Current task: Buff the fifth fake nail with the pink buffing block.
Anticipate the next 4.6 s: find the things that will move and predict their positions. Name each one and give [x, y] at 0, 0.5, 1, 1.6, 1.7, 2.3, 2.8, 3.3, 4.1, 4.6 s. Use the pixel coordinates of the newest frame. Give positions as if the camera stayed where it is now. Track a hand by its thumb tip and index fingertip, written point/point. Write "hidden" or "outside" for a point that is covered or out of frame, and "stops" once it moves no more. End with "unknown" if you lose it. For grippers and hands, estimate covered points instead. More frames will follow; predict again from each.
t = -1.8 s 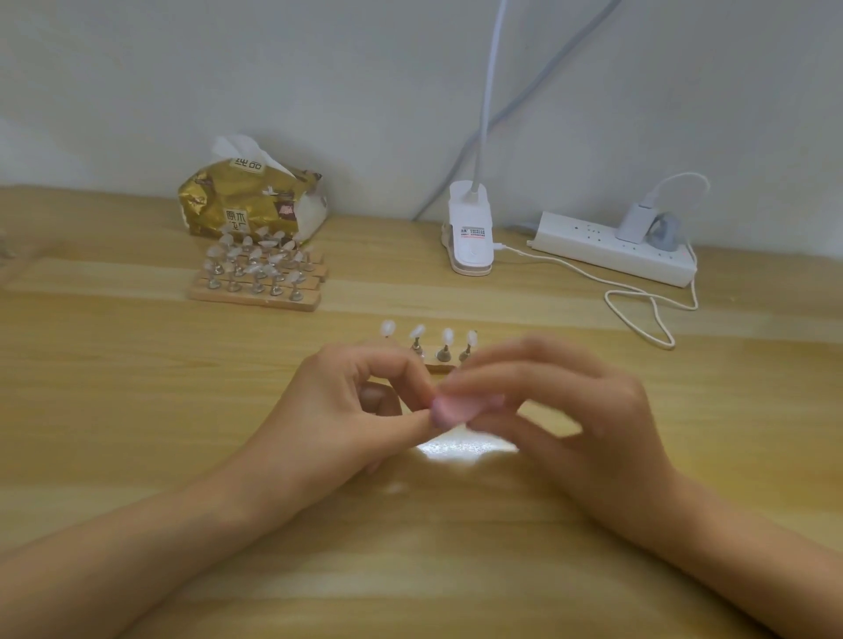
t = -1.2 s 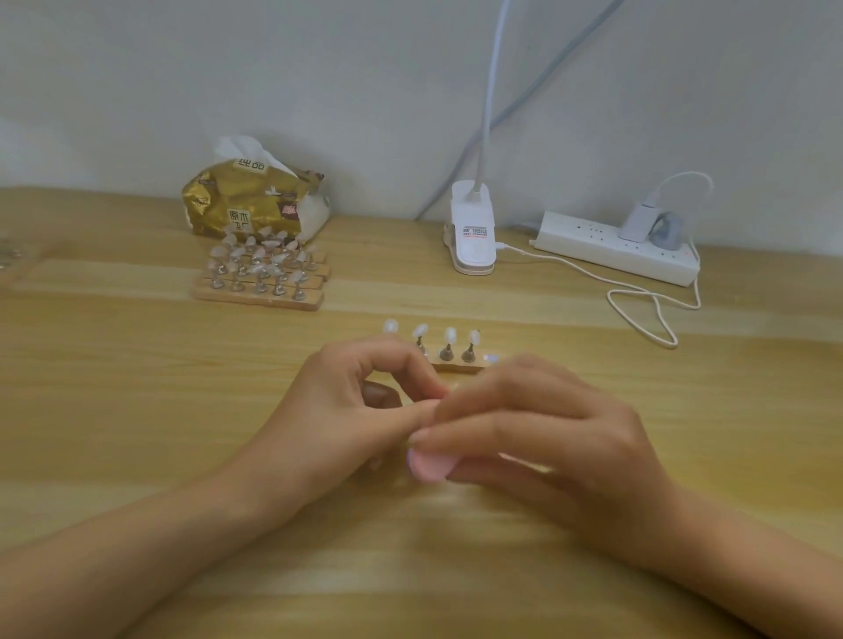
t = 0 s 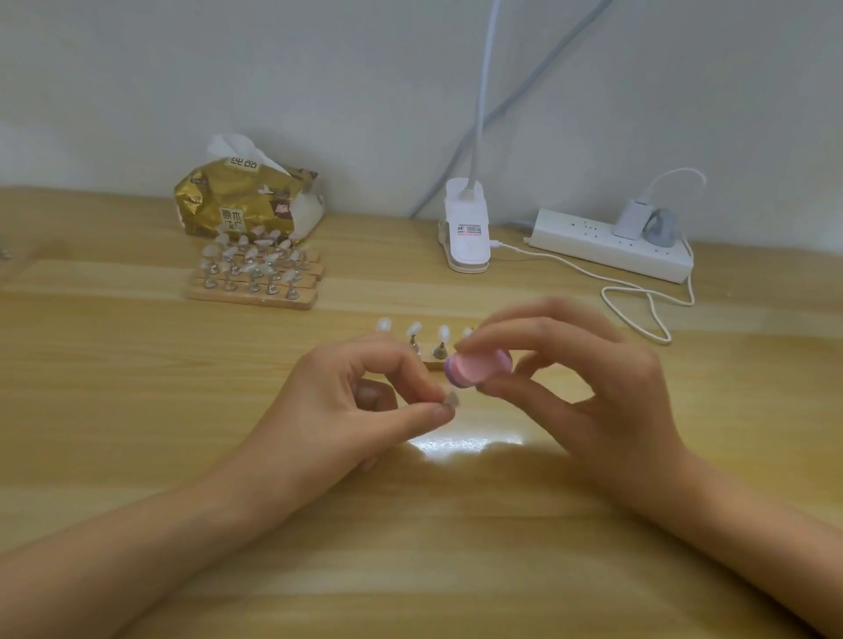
pink buffing block: [478, 366] [451, 419] [428, 461] [424, 444] [427, 462] [486, 366] [443, 398] [440, 410] [431, 434] [445, 408]
fake nail on metal holder: [450, 397] hidden hidden [451, 388] [450, 385] [441, 370] hidden hidden hidden hidden
left hand: [460, 425]/[433, 422] [462, 429]/[439, 424] [466, 430]/[442, 425] [462, 404]/[450, 407] [447, 407]/[449, 404] [434, 381]/[442, 380] [469, 412]/[433, 404] [464, 415]/[436, 410] [444, 412]/[442, 402] [459, 407]/[444, 403]
right hand: [471, 377]/[461, 357] [454, 408]/[438, 386] [444, 429]/[423, 414] [445, 417]/[430, 423] [449, 411]/[431, 413] [488, 373]/[478, 348] [459, 395]/[438, 365] [454, 406]/[436, 374] [441, 424]/[425, 387] [449, 404]/[439, 368]

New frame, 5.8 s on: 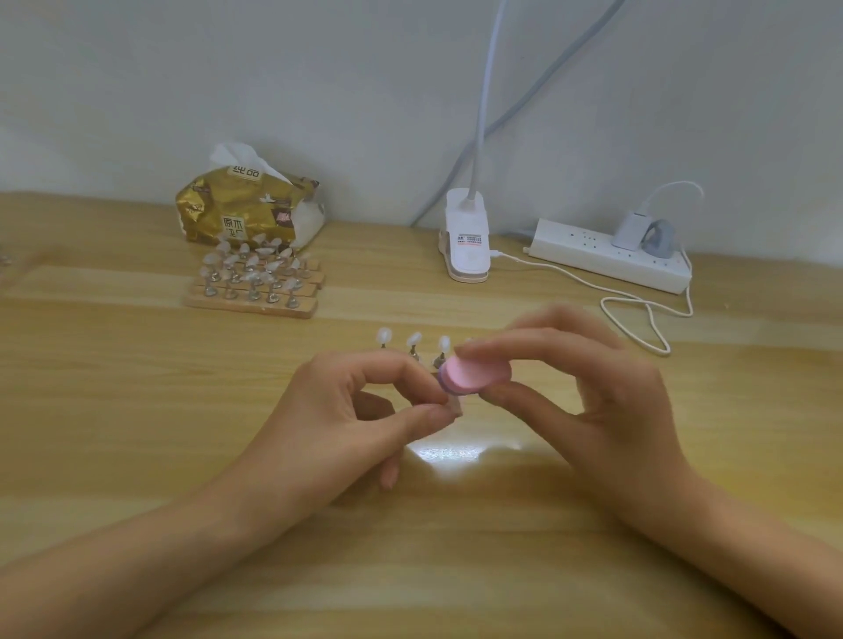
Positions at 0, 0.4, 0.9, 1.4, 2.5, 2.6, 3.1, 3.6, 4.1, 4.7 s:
pink buffing block: [476, 373] [431, 448] [431, 441] [457, 406] [490, 363] [467, 386] [486, 372] [490, 368] [511, 355] [504, 436]
fake nail on metal holder: [454, 406] hidden hidden hidden [447, 398] [448, 398] [452, 398] [454, 411] [461, 424] [428, 367]
left hand: [472, 418]/[444, 415] [454, 420]/[446, 420] [460, 422]/[442, 419] [472, 420]/[446, 423] [459, 413]/[448, 406] [460, 422]/[445, 415] [453, 418]/[434, 415] [462, 428]/[436, 426] [462, 438]/[444, 432] [443, 381]/[438, 382]
right hand: [467, 391]/[460, 354] [443, 435]/[427, 403] [441, 430]/[425, 399] [459, 404]/[452, 368] [490, 376]/[483, 341] [467, 395]/[453, 360] [488, 378]/[474, 350] [493, 377]/[476, 345] [511, 362]/[495, 337] [486, 398]/[465, 361]

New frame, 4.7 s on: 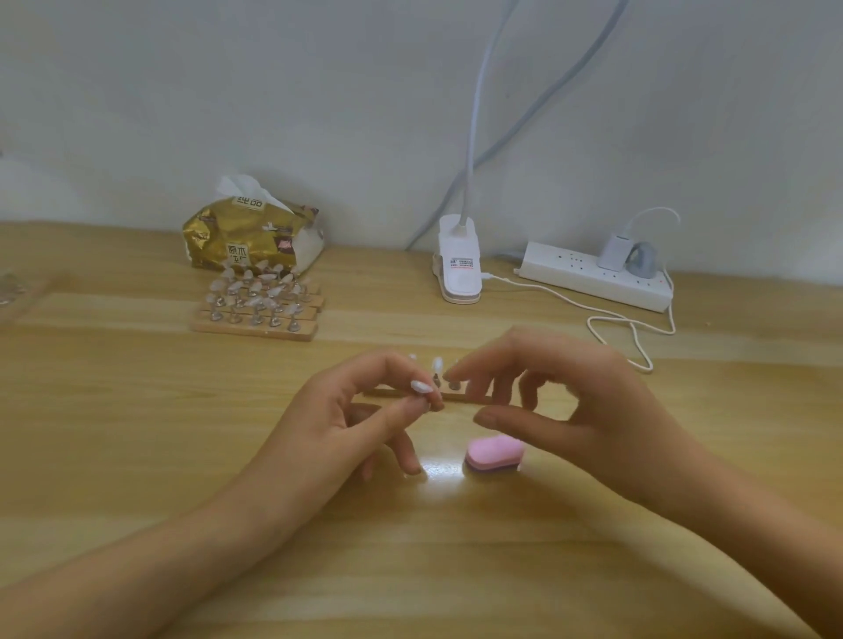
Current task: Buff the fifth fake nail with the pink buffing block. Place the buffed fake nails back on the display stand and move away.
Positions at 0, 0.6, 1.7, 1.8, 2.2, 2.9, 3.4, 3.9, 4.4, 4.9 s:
pink buffing block: [494, 453] [494, 453] [494, 453] [494, 453] [494, 453] [494, 453] [500, 440] [680, 442] [764, 408] [753, 394]
fake nail on metal holder: [421, 389] [479, 368] [488, 381] [489, 382] [489, 382] [543, 363] [620, 398] outside hidden hidden
wooden nail display stand: [441, 393] [441, 393] [428, 387] [429, 388] [427, 386] [479, 364] [560, 400] [777, 423] outside outside
left hand: [435, 401]/[431, 402] [406, 367]/[399, 335] [384, 398]/[372, 369] [384, 397]/[372, 369] [384, 399]/[379, 373] [434, 378]/[425, 344] [544, 446]/[530, 419] [716, 443]/[710, 435] [792, 401]/[782, 394] [784, 391]/[776, 383]
right hand: [475, 417]/[455, 383] [480, 374]/[469, 358] [480, 389]/[482, 383] [481, 389]/[485, 384] [478, 396]/[471, 374] [522, 388]/[520, 358] [597, 419]/[598, 395] [816, 454]/[820, 434] outside outside

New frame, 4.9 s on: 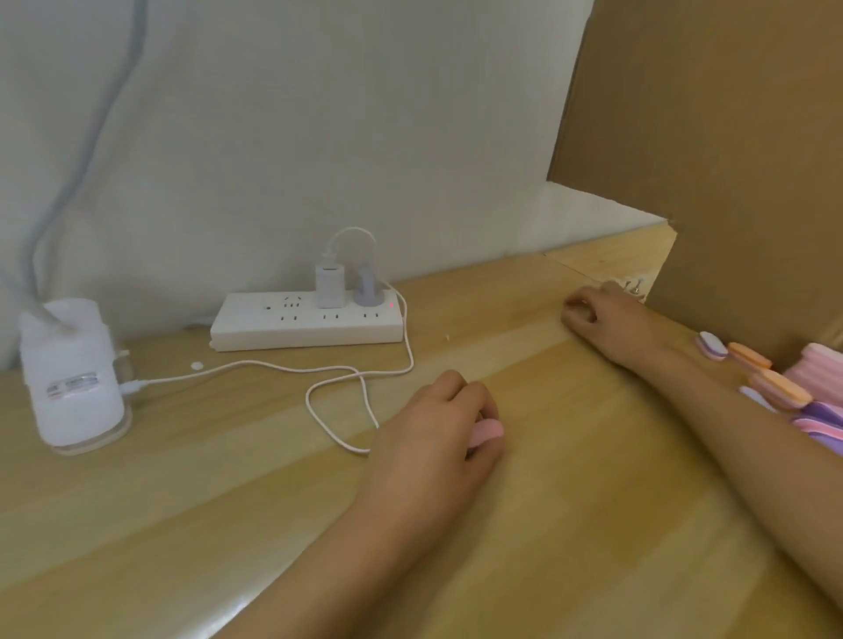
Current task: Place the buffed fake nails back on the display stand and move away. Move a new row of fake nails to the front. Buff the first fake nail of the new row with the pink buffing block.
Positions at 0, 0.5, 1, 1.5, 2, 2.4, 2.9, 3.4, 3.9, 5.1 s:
pink buffing block: [485, 432] [483, 418] [299, 552] [147, 477] [147, 477] [147, 477] [149, 487] [68, 615] [65, 581] outside
left hand: [507, 423]/[500, 412] [480, 415]/[484, 383] [225, 560]/[257, 498] outside outside outside outside outside outside outside
right hand: [562, 312]/[565, 301] [540, 346]/[523, 338] [311, 574]/[292, 562] outside outside outside/[122, 621] [158, 493]/[134, 487] [47, 628]/[101, 595] [85, 578]/[55, 565] outside

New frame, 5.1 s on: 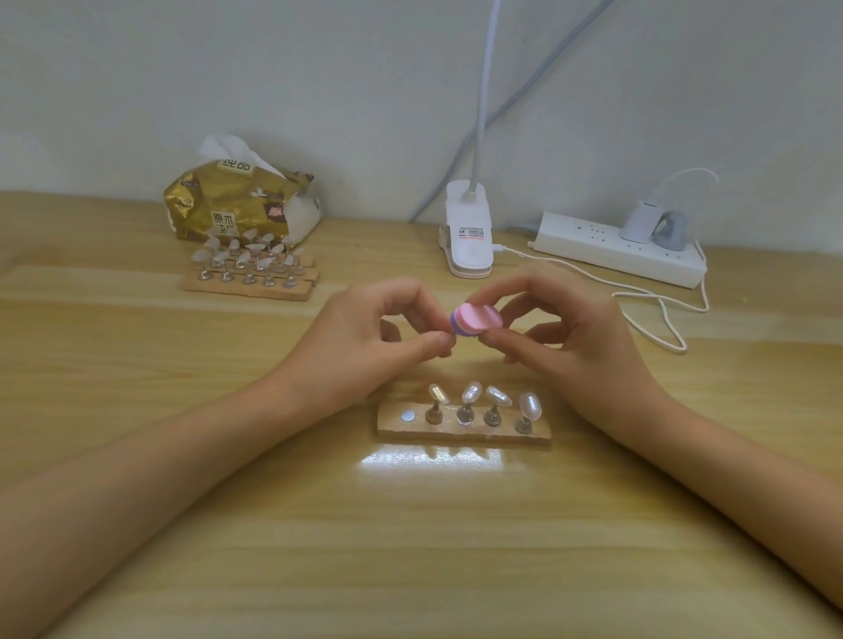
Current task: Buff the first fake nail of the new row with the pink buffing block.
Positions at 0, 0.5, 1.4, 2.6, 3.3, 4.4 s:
pink buffing block: [476, 319] [460, 339] [463, 328] [473, 311] stops
left hand: [452, 343]/[442, 340] [474, 350]/[442, 347] [462, 342]/[442, 343] [454, 337]/[448, 337] stops
right hand: [478, 338]/[477, 312] [466, 344]/[465, 326] [474, 338]/[469, 315] [475, 325]/[475, 304] stops

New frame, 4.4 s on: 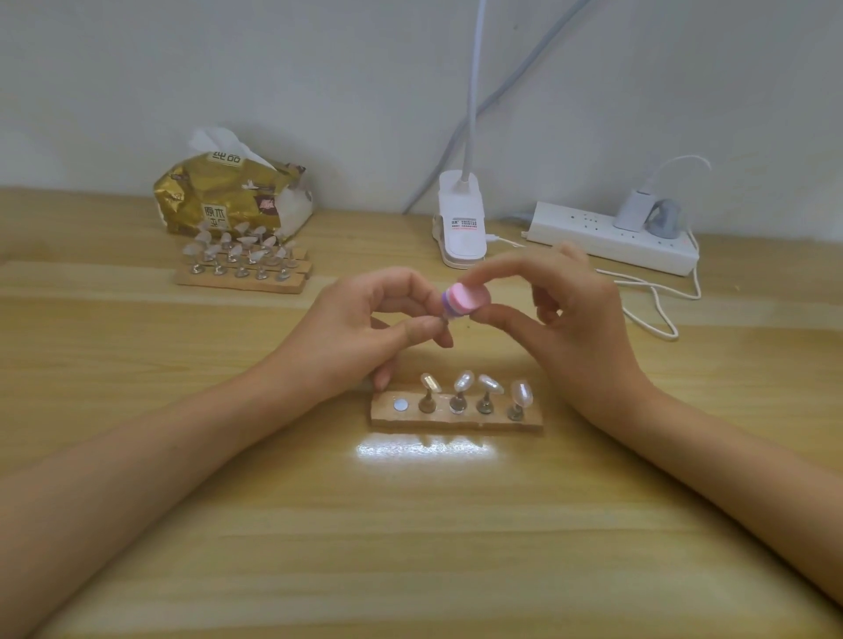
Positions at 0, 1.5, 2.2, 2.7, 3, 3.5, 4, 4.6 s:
pink buffing block: [465, 299] [445, 327] [444, 332] [445, 331] [446, 326] [447, 325] [444, 333] [450, 324]
left hand: [444, 322]/[441, 322] [458, 319]/[429, 323] [460, 334]/[427, 328] [451, 332]/[427, 326] [444, 327]/[425, 325] [457, 328]/[428, 328] [447, 333]/[425, 331] [450, 338]/[426, 335]
right hand: [464, 313]/[466, 293] [453, 328]/[449, 311] [452, 333]/[447, 314] [457, 332]/[452, 308] [455, 328]/[448, 306] [454, 327]/[448, 305] [453, 334]/[443, 310] [461, 327]/[451, 304]

